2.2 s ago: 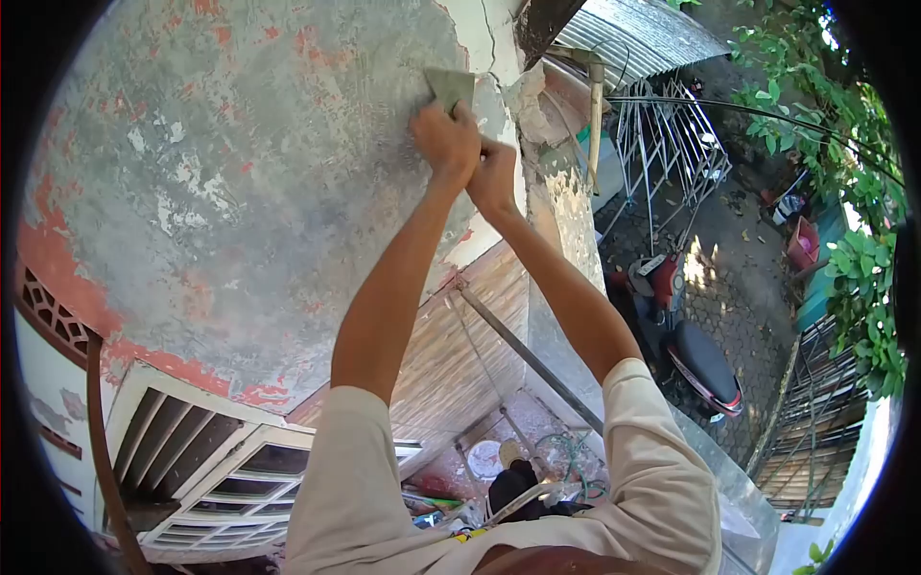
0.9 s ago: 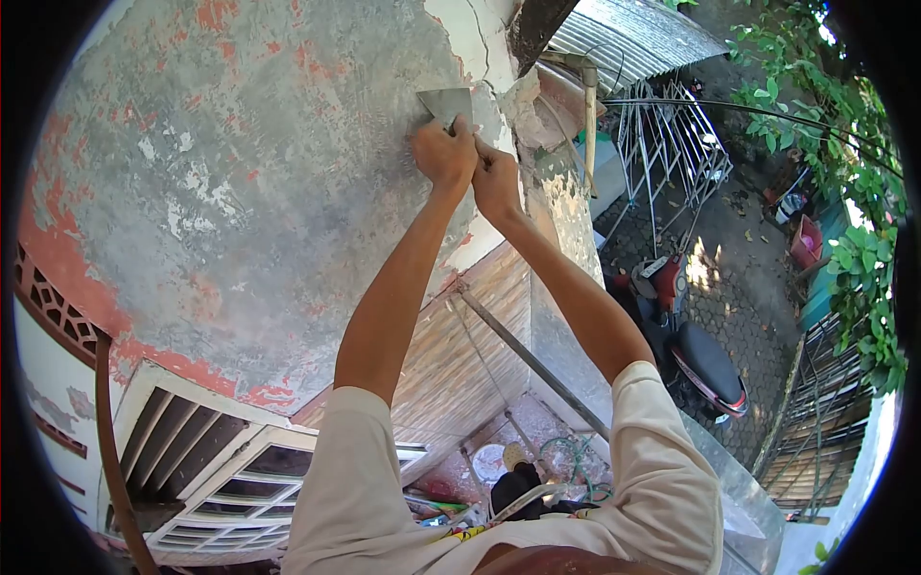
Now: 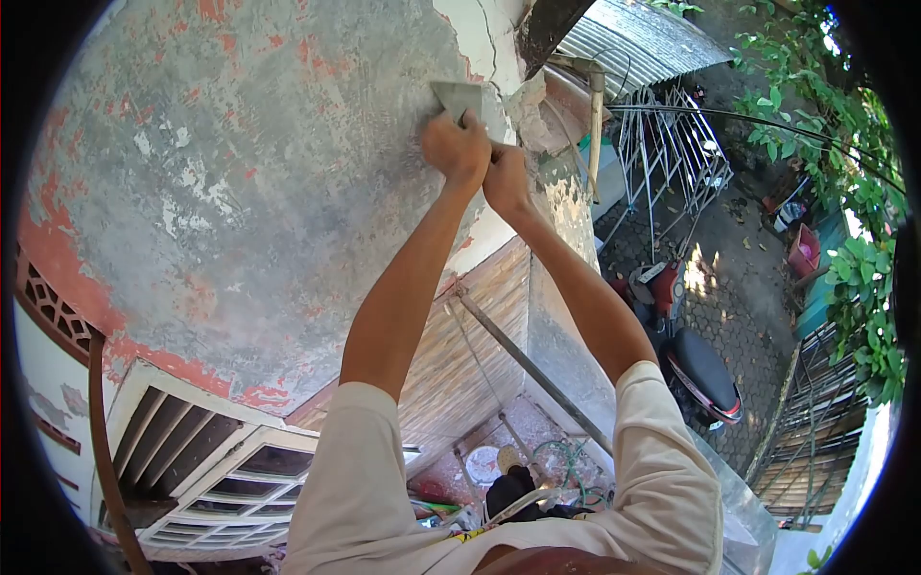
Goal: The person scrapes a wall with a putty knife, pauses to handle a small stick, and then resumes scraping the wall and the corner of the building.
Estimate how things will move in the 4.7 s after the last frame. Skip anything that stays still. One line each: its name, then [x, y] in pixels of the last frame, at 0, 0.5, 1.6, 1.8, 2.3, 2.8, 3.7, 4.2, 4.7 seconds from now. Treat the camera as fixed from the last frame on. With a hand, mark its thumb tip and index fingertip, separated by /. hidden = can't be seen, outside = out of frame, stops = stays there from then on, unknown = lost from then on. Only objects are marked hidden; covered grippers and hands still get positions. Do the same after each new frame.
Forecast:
metal putty knife with wooden handle: [462, 106] [461, 97] [456, 83] [454, 113] [478, 419] [477, 487] [432, 494] [426, 495] [421, 497]
left hand: [469, 109]/[462, 119] [471, 105]/[462, 115] [465, 88]/[453, 102] [471, 111]/[456, 132] [482, 419]/[488, 426] [490, 490]/[487, 494] [445, 500]/[440, 498] [441, 496]/[437, 493] [442, 509]/[445, 505]
right hand: [471, 147]/[470, 157] [468, 144]/[467, 146] [468, 125]/[466, 127] [477, 150]/[477, 159] [492, 455]/[497, 462] [497, 503]/[496, 506] [456, 506]/[467, 503] [446, 506]/[455, 500] [443, 501]/[447, 501]

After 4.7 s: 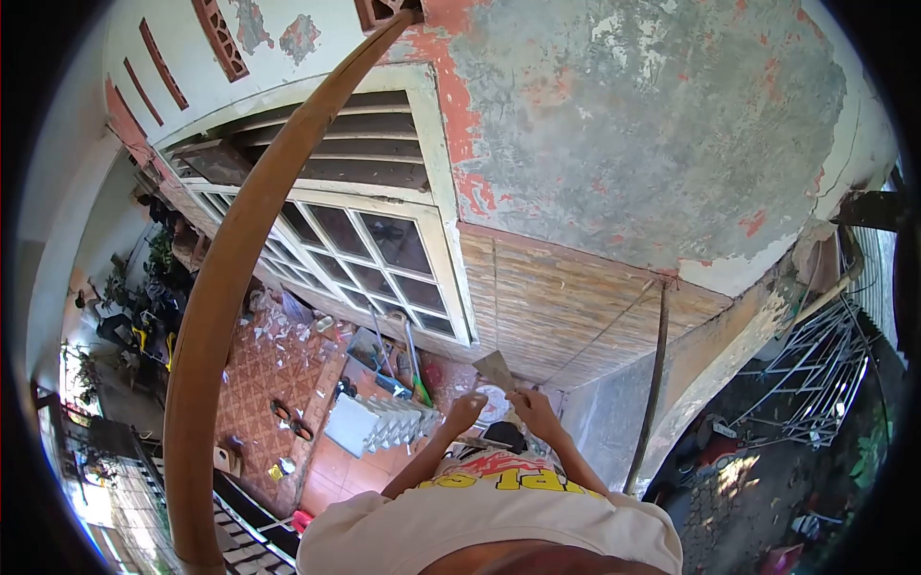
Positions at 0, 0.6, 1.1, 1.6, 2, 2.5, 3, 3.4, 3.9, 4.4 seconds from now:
metal putty knife with wooden handle: [499, 377] [534, 361] [544, 363] [617, 307] [692, 262] [713, 260] stops
left hand: [483, 400]/[485, 399] [489, 429]/[481, 434] [492, 428]/[483, 433] [510, 431]/[501, 432] stops
right hand: [512, 396]/[509, 398] [535, 378]/[533, 386] [543, 378]/[540, 387] [611, 323]/[621, 317] [678, 274]/[686, 265] [702, 261]/[697, 252] stops

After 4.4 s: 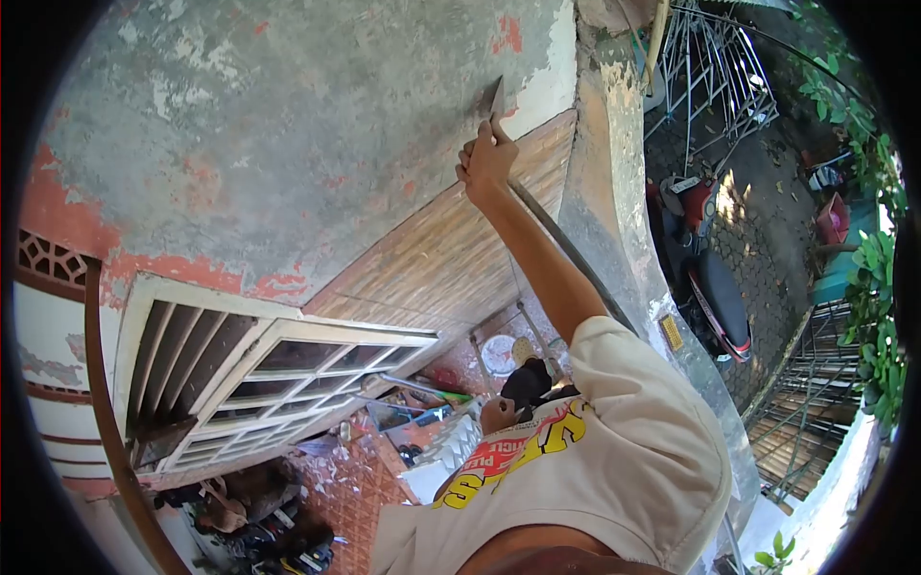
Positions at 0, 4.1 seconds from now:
metal putty knife with wooden handle: [495, 108] [513, 101]
right hand: [485, 123]/[478, 119] [506, 117]/[504, 111]

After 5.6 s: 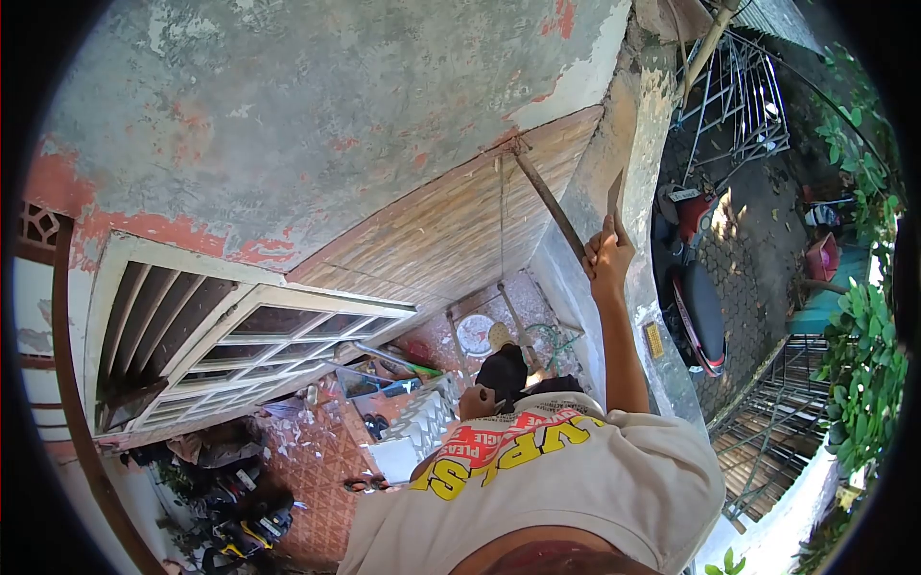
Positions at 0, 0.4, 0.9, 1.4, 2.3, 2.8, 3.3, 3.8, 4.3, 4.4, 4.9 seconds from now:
metal putty knife with wooden handle: [613, 208] [623, 225] [542, 116] [535, 94] [522, 102] [518, 105] [531, 111] [539, 120] [524, 104] [526, 105] [528, 116]
right hand: [607, 217]/[601, 212] [612, 237]/[611, 229] [545, 132]/[539, 120] [523, 111]/[524, 101] [513, 117]/[502, 116] [511, 117]/[501, 115] [519, 119]/[511, 122] [527, 123]/[516, 126] [517, 115]/[515, 134] [517, 110]/[515, 129] [521, 122]/[514, 131]

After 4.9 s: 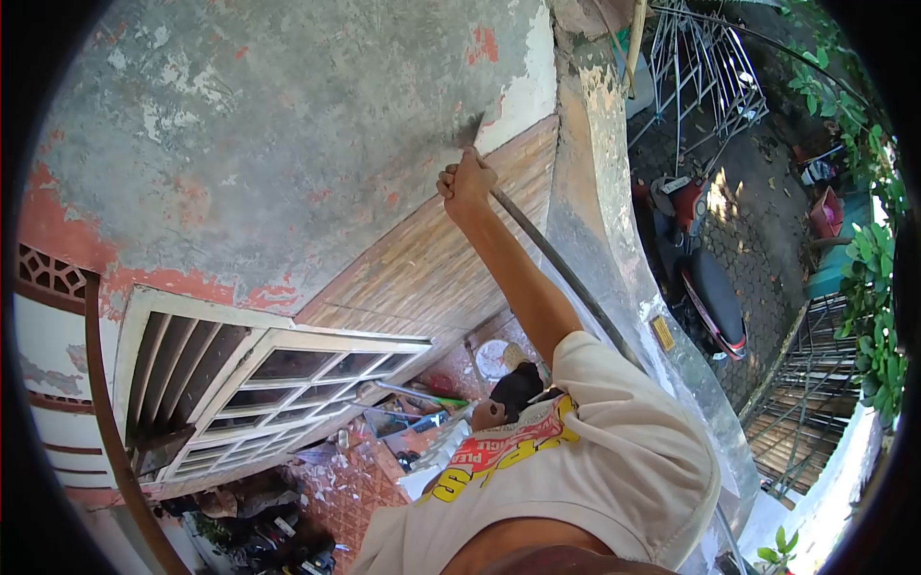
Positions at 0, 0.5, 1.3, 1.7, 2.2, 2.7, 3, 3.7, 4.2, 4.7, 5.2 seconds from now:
metal putty knife with wooden handle: [473, 141] [475, 142] [466, 154] [455, 148] [452, 134] [446, 125] [449, 130] [465, 133] [474, 132] [471, 143] [456, 131]
left hand: [508, 404]/[497, 403] [417, 252]/[418, 239] [457, 211]/[454, 169] [444, 176]/[440, 160] [440, 137]/[438, 127] [401, 106]/[427, 121] [410, 119]/[427, 142] [422, 124]/[433, 139] [452, 146]/[458, 162] [434, 151]/[444, 167] [410, 156]/[430, 170]
right hand: [468, 148]/[463, 157] [465, 151]/[460, 163] [465, 158]/[458, 169] [464, 166]/[457, 164] [528, 288]/[529, 272] [438, 166]/[442, 127] [431, 156]/[433, 132] [428, 158]/[432, 144] [443, 167]/[450, 155] [439, 173]/[444, 160] [433, 168]/[433, 156]

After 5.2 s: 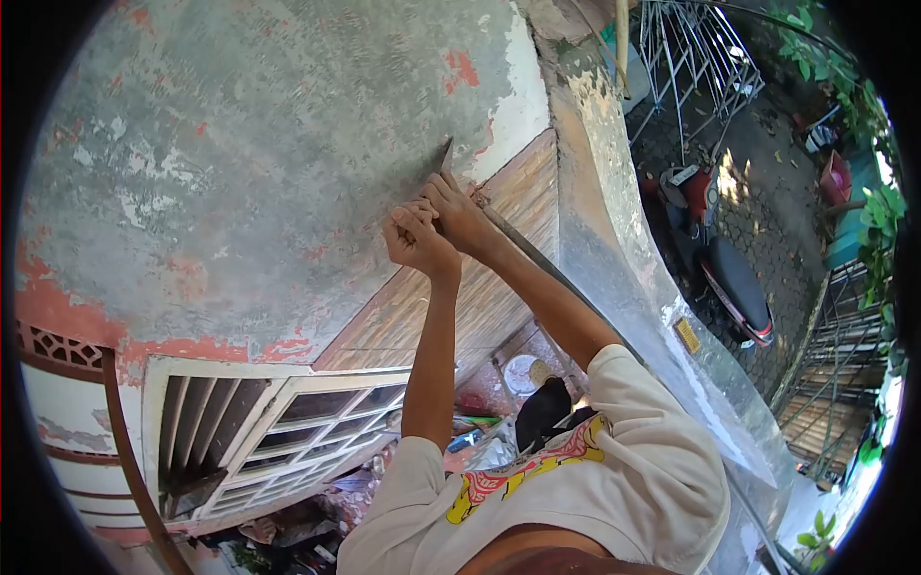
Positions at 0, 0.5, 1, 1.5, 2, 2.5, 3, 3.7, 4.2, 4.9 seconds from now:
metal putty knife with wooden handle: [443, 171] [448, 165] [406, 202] [446, 170] [457, 171] [453, 181] [444, 172] [455, 174] [463, 165] [482, 147]
left hand: [396, 209]/[420, 218] [411, 203]/[435, 212] [369, 187]/[393, 203] [425, 140]/[433, 173] [424, 153]/[441, 179] [419, 167]/[438, 186] [413, 161]/[436, 181] [427, 154]/[444, 175] [422, 144]/[447, 165] [467, 126]/[476, 145]
right hand: [426, 211]/[424, 199] [441, 206]/[437, 191] [497, 308]/[501, 277] [564, 304]/[585, 301] [565, 296]/[588, 299] stops

